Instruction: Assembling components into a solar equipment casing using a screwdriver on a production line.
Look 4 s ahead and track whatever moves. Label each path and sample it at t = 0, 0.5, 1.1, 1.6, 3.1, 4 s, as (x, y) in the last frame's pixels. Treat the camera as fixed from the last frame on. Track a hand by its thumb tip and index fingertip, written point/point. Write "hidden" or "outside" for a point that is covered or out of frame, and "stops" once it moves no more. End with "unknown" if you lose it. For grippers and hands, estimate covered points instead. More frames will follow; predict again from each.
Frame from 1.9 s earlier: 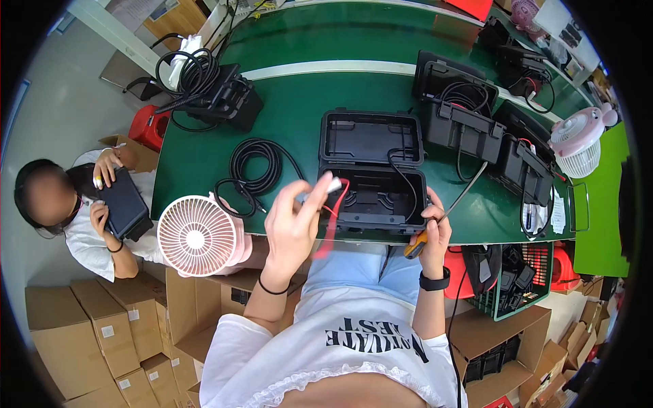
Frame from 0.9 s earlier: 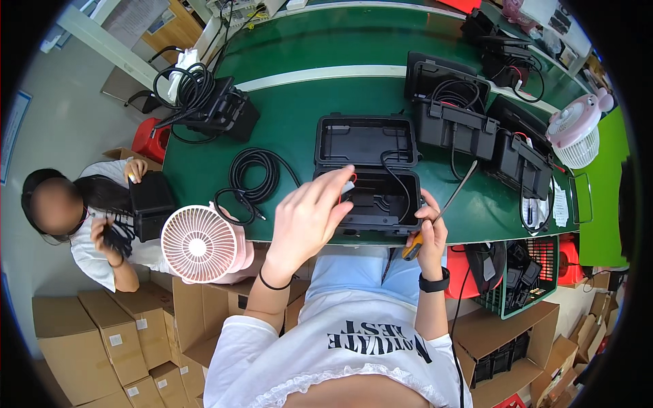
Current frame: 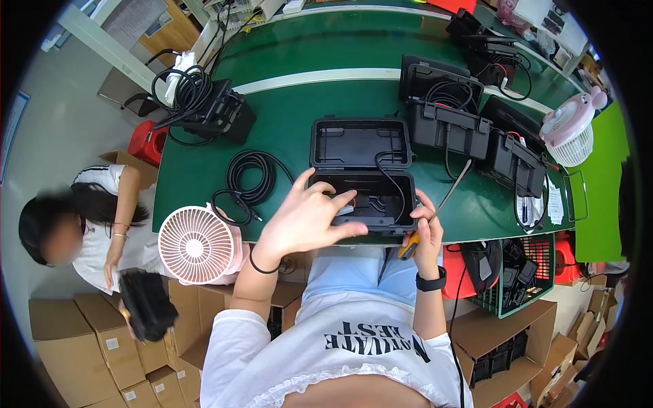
yellow-handled screwdriver: (431, 220) (429, 220) (428, 226) (429, 220) (431, 207) (429, 198)
black solar casing with hinged lid: (361, 178) (360, 178) (354, 181) (351, 194) (350, 188) (350, 188)
left hand: (358, 229)/(350, 192) (317, 127)/(310, 122) (301, 147)/(292, 125) (302, 229)/(286, 187) (324, 210)/(290, 193) (327, 209)/(292, 192)
right hand: (421, 217)/(411, 215) (414, 223)/(411, 214) (402, 236)/(408, 219) (410, 223)/(412, 203) (396, 211)/(408, 210) (393, 199)/(408, 185)

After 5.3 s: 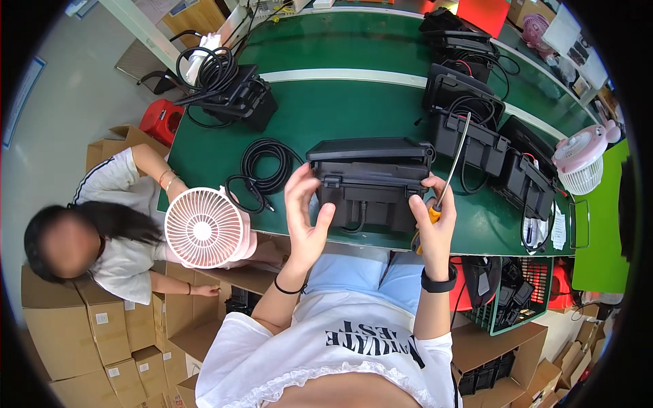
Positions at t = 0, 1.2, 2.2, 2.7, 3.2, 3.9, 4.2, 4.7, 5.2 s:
yellow-handled screwdriver: (439, 204) (415, 188) (412, 242) (387, 247) (391, 247) (369, 247) (369, 245) (373, 253) (405, 241)
black solar casing with hinged lid: (369, 186) (366, 162) (369, 155) (377, 155) (378, 154) (377, 153) (378, 153) (379, 156) (367, 150)
left hand: (333, 202)/(326, 186) (344, 179)/(340, 168) (383, 158)/(381, 130) (348, 131)/(352, 114) (348, 132)/(353, 114) (344, 132)/(350, 114) (345, 132)/(351, 114) (342, 138)/(355, 123) (346, 127)/(343, 109)
right hand: (411, 199)/(424, 185) (388, 200)/(413, 154) (415, 245)/(405, 240) (388, 234)/(372, 232) (394, 229)/(383, 224) (371, 234)/(356, 234) (369, 233)/(354, 233) (376, 238)/(379, 237) (405, 230)/(400, 229)

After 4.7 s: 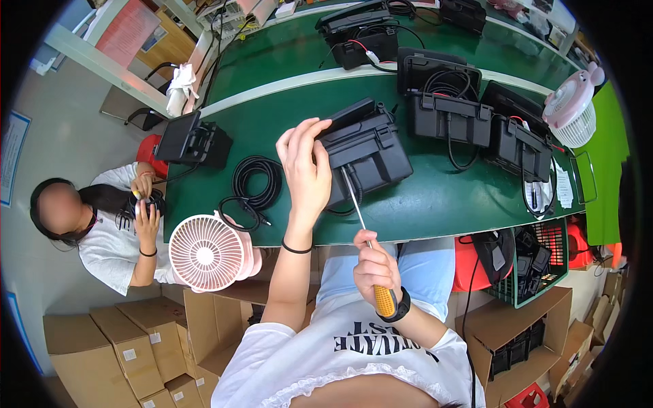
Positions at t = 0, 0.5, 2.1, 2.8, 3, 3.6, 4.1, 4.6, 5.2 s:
yellow-handled screwdriver: (370, 250) (401, 232) (417, 169) (437, 177) (435, 175) (445, 198) (450, 203) stops
black solar casing with hinged lid: (359, 153) (348, 149) (355, 165) (347, 185) (342, 186) (240, 117) (219, 113) stops
black solar casing with hinged lid: (360, 36) (360, 36) (360, 36) (360, 36) (360, 36) (360, 36) (360, 36) (309, 34) (332, 111)
coiled black cable: (255, 187) (255, 187) (255, 187) (255, 187) (255, 187) (224, 176) (219, 174) stops
left hand: (318, 143)/(327, 125) (321, 132)/(314, 114) (332, 155)/(316, 128) (351, 228)/(300, 196) (352, 223)/(299, 209) (237, 117)/(199, 145) (287, 73)/(273, 57) (289, 75)/(274, 66) (321, 171)/(303, 162)
right hand: (372, 235)/(374, 234) (398, 221)/(394, 221) (408, 148)/(404, 139) (412, 165)/(425, 165) (411, 165)/(419, 162) (432, 182)/(435, 179) (438, 191)/(441, 187) stops

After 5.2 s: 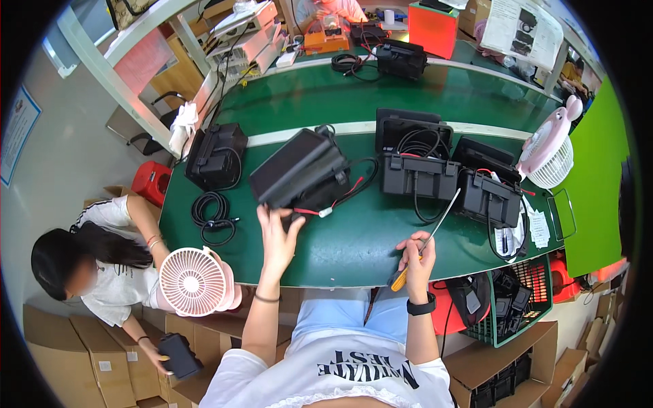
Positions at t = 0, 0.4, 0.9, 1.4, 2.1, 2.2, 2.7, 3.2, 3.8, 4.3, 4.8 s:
yellow-handled screwdriver: (419, 251) (418, 251) (410, 259) (405, 268) (403, 267) (403, 267) (404, 266) (406, 263) (405, 264) (405, 268) (421, 224)
black solar casing with hinged lid: (303, 173) (304, 241) (334, 247) (342, 231) (339, 237) stops
coiled black cable: hidden hidden hidden (341, 262) (257, 230) (264, 238) (263, 245) stops
left hand: (301, 219)/(285, 210) (289, 284)/(286, 262) (301, 279)/(297, 279) (337, 265)/(329, 237) (247, 256)/(253, 252) (257, 251)/(263, 244) (275, 280)/(281, 264) (318, 310)/(323, 304) (317, 256)/(314, 236) (365, 292)/(376, 250) (360, 293)/(376, 264)
right hand: (411, 239)/(413, 234) (409, 237)/(413, 230) (389, 267)/(401, 243) (389, 265)/(397, 245) (389, 266)/(396, 245) (389, 266)/(396, 245) (390, 262)/(398, 243) (392, 255)/(398, 239) (389, 262)/(397, 245) (389, 266)/(397, 249) (402, 215)/(408, 203)

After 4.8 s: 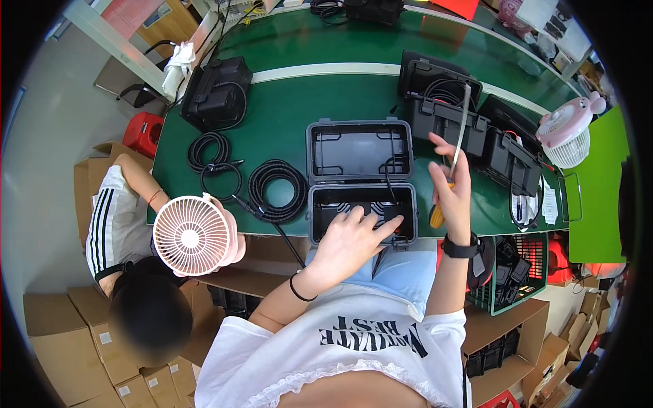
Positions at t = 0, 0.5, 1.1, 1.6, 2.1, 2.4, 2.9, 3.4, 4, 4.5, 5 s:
yellow-handled screwdriver: (450, 178) (441, 158) (449, 206) (443, 211) (436, 204) (436, 204) (439, 210) (439, 218) (441, 197) (430, 192) (408, 194)
black solar casing with hinged lid: (361, 184) (362, 182) (360, 181) (360, 179) (359, 174) (361, 172) (359, 172) (361, 172) (356, 176) (356, 177) (356, 170)
left hand: (378, 247)/(399, 216) (379, 249)/(391, 220) (391, 227)/(382, 195) (377, 248)/(387, 245) (330, 205)/(313, 197) (332, 202)/(320, 189) (325, 183)/(305, 160) (325, 184)/(299, 149) (321, 180)/(300, 148) (320, 184)/(292, 150) (320, 171)/(322, 160)
right hand: (431, 166)/(438, 153) (415, 149)/(437, 148) (424, 194)/(445, 204) (418, 198)/(439, 207) (414, 192)/(431, 202) (414, 193)/(431, 203) (418, 195)/(434, 206) (403, 208)/(427, 208) (404, 183)/(426, 187) (403, 180)/(420, 184) (389, 204)/(406, 191)

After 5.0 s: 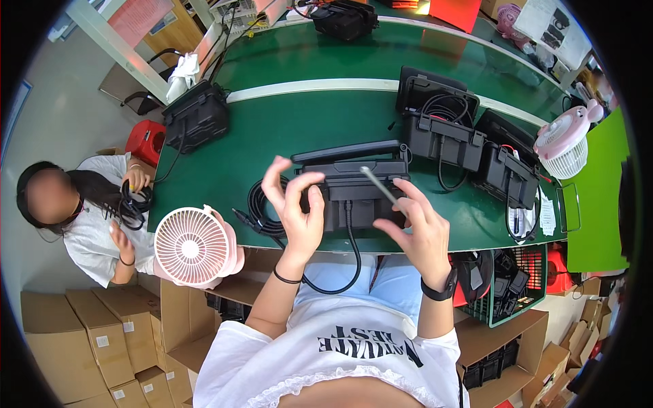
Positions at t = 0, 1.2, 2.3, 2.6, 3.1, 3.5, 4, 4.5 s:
yellow-handled screwdriver: (403, 209) (412, 205) (384, 231) (382, 244) (371, 247) (372, 243) (365, 259) (366, 278)
black solar casing with hinged lid: (352, 187) (346, 164) (346, 162) (348, 162) (349, 163) (349, 162) (349, 179) (334, 187)
left hand: (317, 187)/(319, 176) (346, 175)/(340, 150) (317, 149)/(321, 136) (317, 154)/(321, 139) (317, 157)/(320, 140) (317, 157)/(320, 141) (304, 175)/(309, 168) (280, 196)/(278, 199)
right hand: (384, 219)/(401, 206) (408, 205)/(405, 196) (383, 233)/(382, 221) (381, 244)/(381, 230) (367, 247)/(370, 233) (371, 243)/(374, 231) (361, 263)/(361, 252) (354, 281)/(357, 278)

